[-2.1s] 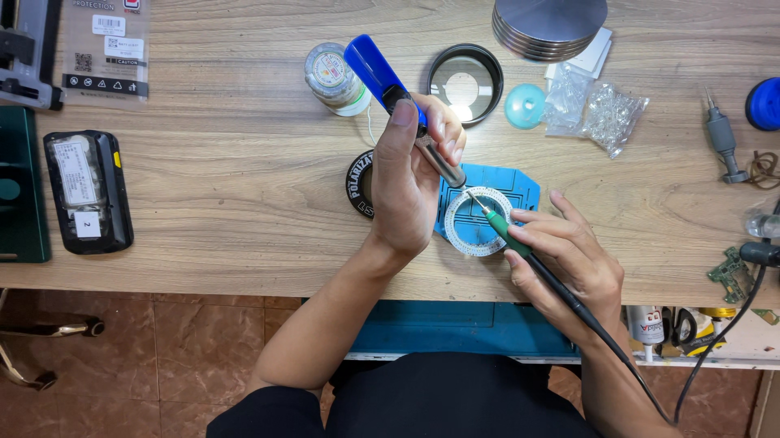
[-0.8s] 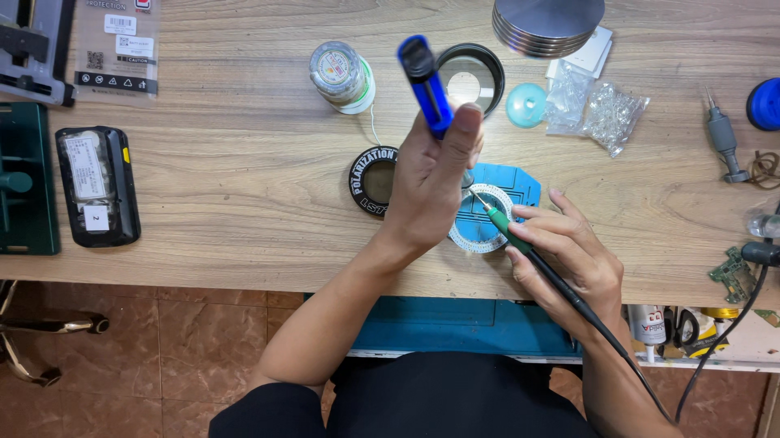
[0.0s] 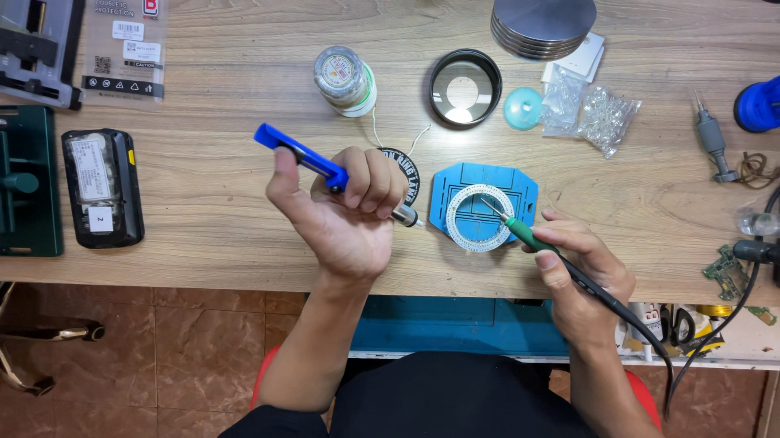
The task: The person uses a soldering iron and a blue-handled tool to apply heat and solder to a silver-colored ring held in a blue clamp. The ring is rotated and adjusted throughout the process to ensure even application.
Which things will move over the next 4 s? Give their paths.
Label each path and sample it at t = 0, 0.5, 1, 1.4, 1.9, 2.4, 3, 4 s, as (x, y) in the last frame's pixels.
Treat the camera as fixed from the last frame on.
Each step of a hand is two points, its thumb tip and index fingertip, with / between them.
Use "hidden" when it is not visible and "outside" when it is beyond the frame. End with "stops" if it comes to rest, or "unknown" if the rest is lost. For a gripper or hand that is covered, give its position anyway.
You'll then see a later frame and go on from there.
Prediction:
blue desoldering pump: (338, 178) (381, 151) (385, 140) (397, 133) (401, 132) (413, 132) (381, 180) (415, 122)
green and black soldering iron: (552, 254) (579, 231) (562, 217) (562, 211) (564, 204) (565, 204) (543, 297) (554, 244)
left hand: (286, 154)/(348, 203) (368, 144)/(407, 168) (394, 133)/(414, 156) (417, 123)/(427, 151) (422, 121)/(433, 150) (437, 122)/(445, 139) (333, 155)/(393, 209) (404, 110)/(445, 141)
right hand: (542, 250)/(540, 235) (559, 233)/(551, 211) (529, 215)/(528, 198) (528, 210)/(527, 193) (530, 209)/(525, 189) (529, 211)/(525, 189) (515, 283)/(517, 269) (519, 234)/(520, 218)

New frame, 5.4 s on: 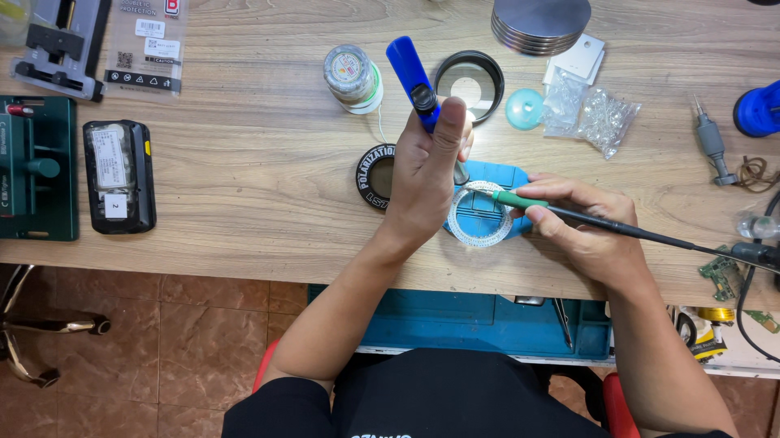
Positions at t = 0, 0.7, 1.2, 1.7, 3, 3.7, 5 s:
blue desoldering pump: (429, 116) (363, 145) (392, 120) (395, 115) (413, 115) (432, 114) (397, 117)
green and black soldering iron: (559, 212) (566, 249) (554, 233) (551, 222) (554, 219) (554, 220) (550, 226)
left hand: (453, 104)/(456, 134) (296, 118)/(372, 179) (365, 110)/(411, 140) (382, 98)/(419, 136) (423, 101)/(444, 146) (459, 111)/(462, 133) (381, 102)/(419, 142)
right hand: (531, 211)/(523, 193) (547, 245)/(543, 228) (525, 226)/(522, 207) (521, 221)/(518, 202) (526, 217)/(522, 198) (526, 218)/(521, 197) (519, 225)/(517, 205)

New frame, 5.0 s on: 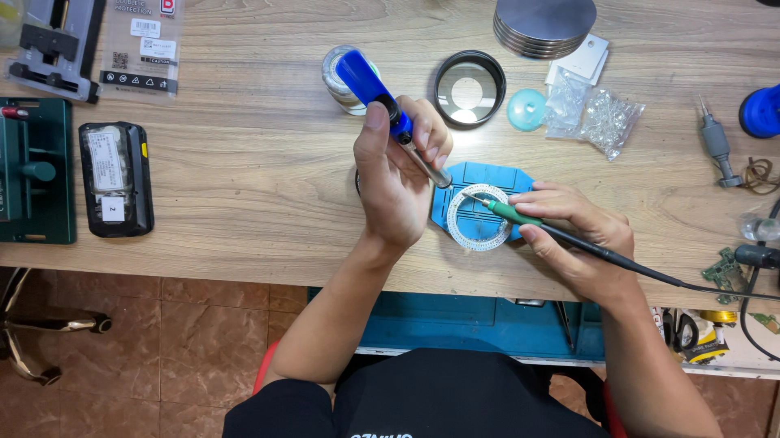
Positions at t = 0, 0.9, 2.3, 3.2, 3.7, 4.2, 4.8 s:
blue desoldering pump: (397, 123) (410, 122) (415, 128) (414, 129) (424, 131) (429, 130) (430, 128)
green and black soldering iron: (552, 231) (552, 222) (547, 241) (512, 262) stops
left hand: (380, 109)/(419, 148) (408, 104)/(434, 144) (409, 115)/(444, 150) (409, 115)/(443, 152) (422, 120)/(452, 156) (430, 126)/(462, 154) (453, 121)/(464, 145)
right hand: (521, 230)/(519, 209) (524, 222)/(522, 201) (511, 227)/(525, 217) (488, 244)/(502, 232) stops

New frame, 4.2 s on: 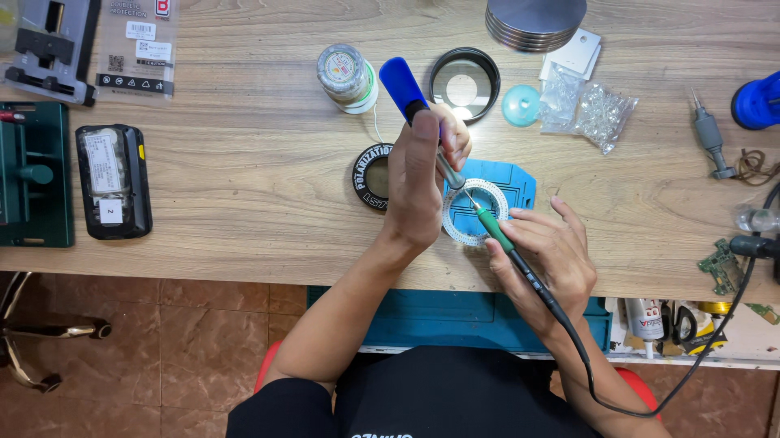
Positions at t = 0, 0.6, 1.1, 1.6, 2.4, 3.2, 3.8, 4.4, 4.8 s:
blue desoldering pump: (423, 125) (424, 123) (427, 123) (354, 131) (396, 100) (422, 109) (430, 110) (370, 110) (378, 122)
green and black soldering iron: (513, 257) (514, 255) (520, 252) (558, 263) (516, 242) (518, 240) (516, 239) (552, 246) (536, 247)
left hand: (424, 121)/(456, 149) (447, 116)/(458, 140) (452, 118)/(460, 142) (280, 110)/(368, 164) (373, 86)/(419, 131) (448, 101)/(451, 125) (457, 100)/(453, 138) (304, 104)/(392, 142) (376, 105)/(397, 148)
right hand: (489, 239)/(503, 227) (490, 240)/(503, 228) (493, 235)/(505, 222) (539, 260)/(546, 239) (506, 232)/(507, 215) (507, 225)/(507, 219) (507, 225)/(505, 223) (544, 236)/(545, 225) (512, 241)/(520, 221)

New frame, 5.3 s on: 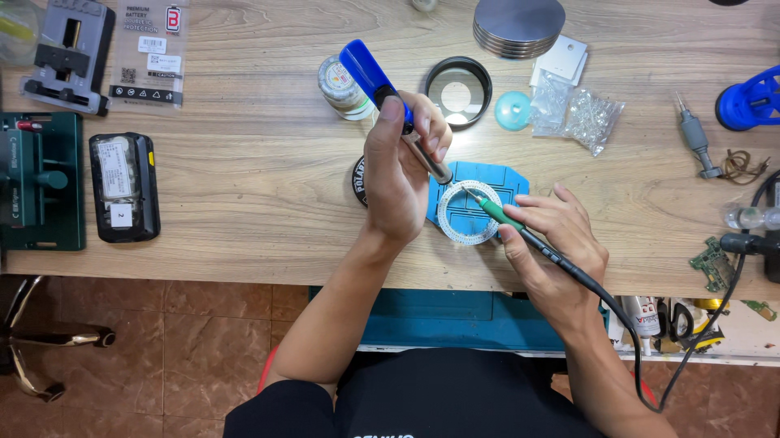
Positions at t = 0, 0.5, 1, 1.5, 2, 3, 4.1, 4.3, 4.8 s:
blue desoldering pump: (399, 114) (404, 119) (417, 133) (412, 166) (365, 173) (413, 128) (425, 136) (351, 172) (387, 230)
green and black soldering iron: (529, 236) (549, 190) (551, 191) (552, 193) (588, 217) (539, 232) (544, 234) (576, 235) (509, 197)
silver-white LED ring: (469, 212) (469, 212) (469, 212) (469, 212) (469, 212) (469, 212) (469, 212) (469, 212) (494, 208)
left hand: (391, 102)/(426, 130) (426, 113)/(434, 129) (445, 126)/(449, 142) (434, 154)/(443, 167) (322, 199)/(393, 185) (416, 120)/(445, 144) (448, 123)/(460, 146) (379, 150)/(393, 169) (436, 229)/(430, 201)
right hand: (501, 224)/(509, 209) (524, 192)/(516, 177) (523, 193)/(515, 178) (524, 195)/(517, 180) (566, 210)/(566, 196) (512, 216)/(518, 205) (521, 219)/(527, 210) (557, 232)/(557, 211) (487, 238)/(494, 184)

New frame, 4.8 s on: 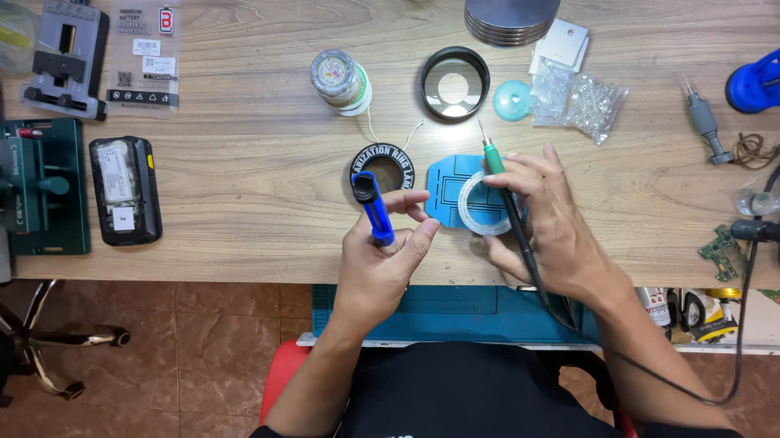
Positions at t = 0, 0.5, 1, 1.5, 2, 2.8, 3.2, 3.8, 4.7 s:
blue desoldering pump: (381, 229) (359, 213) (379, 155) (403, 162) (394, 175) (360, 175) (371, 173) (393, 184) (408, 193)
green and black soldering iron: (505, 191) (510, 189) (534, 257) (526, 253) (525, 256) (526, 256) (526, 251) (529, 248) (531, 247)
left hand: (430, 226)/(424, 198) (398, 196)/(400, 184) (394, 156)/(402, 123) (419, 163)/(428, 135) (346, 203)/(424, 175) (341, 163)/(382, 190) (353, 164)/(393, 186) (383, 179)/(420, 196) (432, 188)/(441, 204)
right hand: (484, 234)/(488, 179) (467, 237)/(498, 171) (515, 246)/(522, 235) (511, 241)/(514, 232) (509, 244)/(513, 234) (507, 244)/(511, 234) (507, 240)/(511, 231) stops

